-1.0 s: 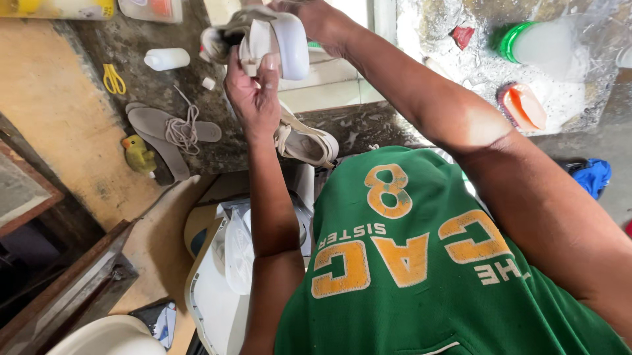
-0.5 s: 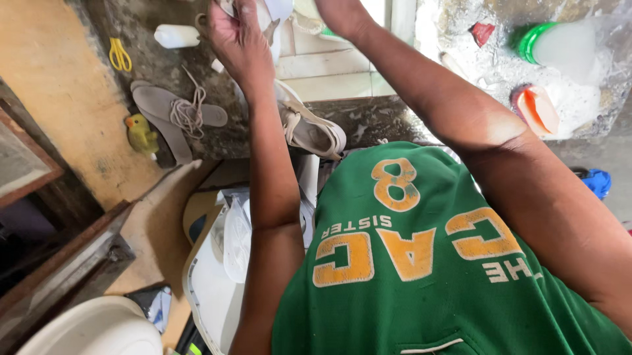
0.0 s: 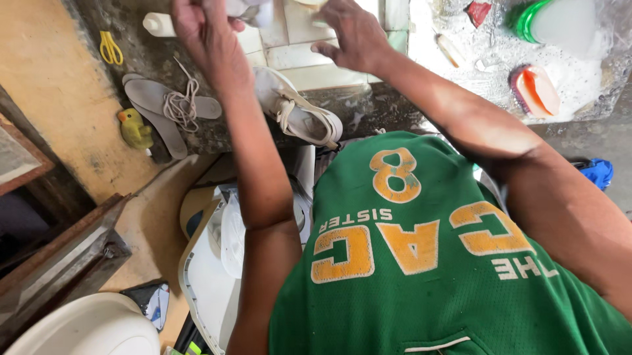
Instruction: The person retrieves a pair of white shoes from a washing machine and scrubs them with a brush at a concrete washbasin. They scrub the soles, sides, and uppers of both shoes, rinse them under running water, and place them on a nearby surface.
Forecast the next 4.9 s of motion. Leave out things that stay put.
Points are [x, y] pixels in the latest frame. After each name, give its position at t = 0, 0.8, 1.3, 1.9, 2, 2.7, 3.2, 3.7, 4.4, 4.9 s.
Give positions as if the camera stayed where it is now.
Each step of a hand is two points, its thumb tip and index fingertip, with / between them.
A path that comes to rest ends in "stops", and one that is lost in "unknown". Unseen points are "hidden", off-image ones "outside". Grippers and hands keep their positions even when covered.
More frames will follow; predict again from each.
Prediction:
white and beige sneaker: [242, 10] [244, 97] [537, 177] [526, 225] [520, 214] [400, 202] [421, 213] [584, 273] outside outside
white and beige sneaker: [296, 110] [362, 165] [582, 233] [611, 252] [624, 251] [487, 220] [535, 211] outside outside outside
left hand: outside [275, 139]/[229, 111] [513, 220]/[522, 193] [549, 259]/[585, 236] [539, 254]/[578, 227] [452, 229]/[452, 203] [451, 230]/[454, 206] [589, 281]/[599, 262] outside outside

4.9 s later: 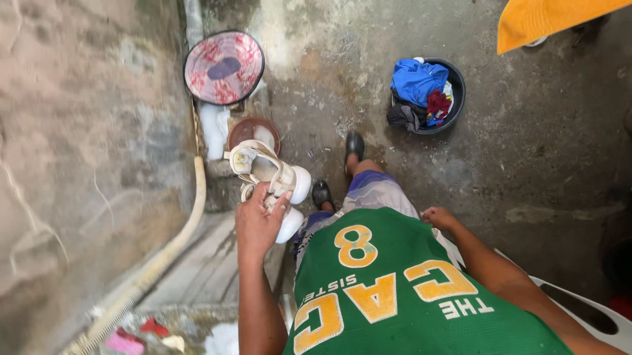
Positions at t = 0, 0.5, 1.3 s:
white and beige sneaker: [275, 215] [280, 82] outside
white and beige sneaker: [269, 170] [263, 38] outside
left hand: [288, 195]/[278, 188] [284, 58]/[277, 57] outside
right hand: [408, 208]/[409, 211] [392, 8]/[394, 21] outside

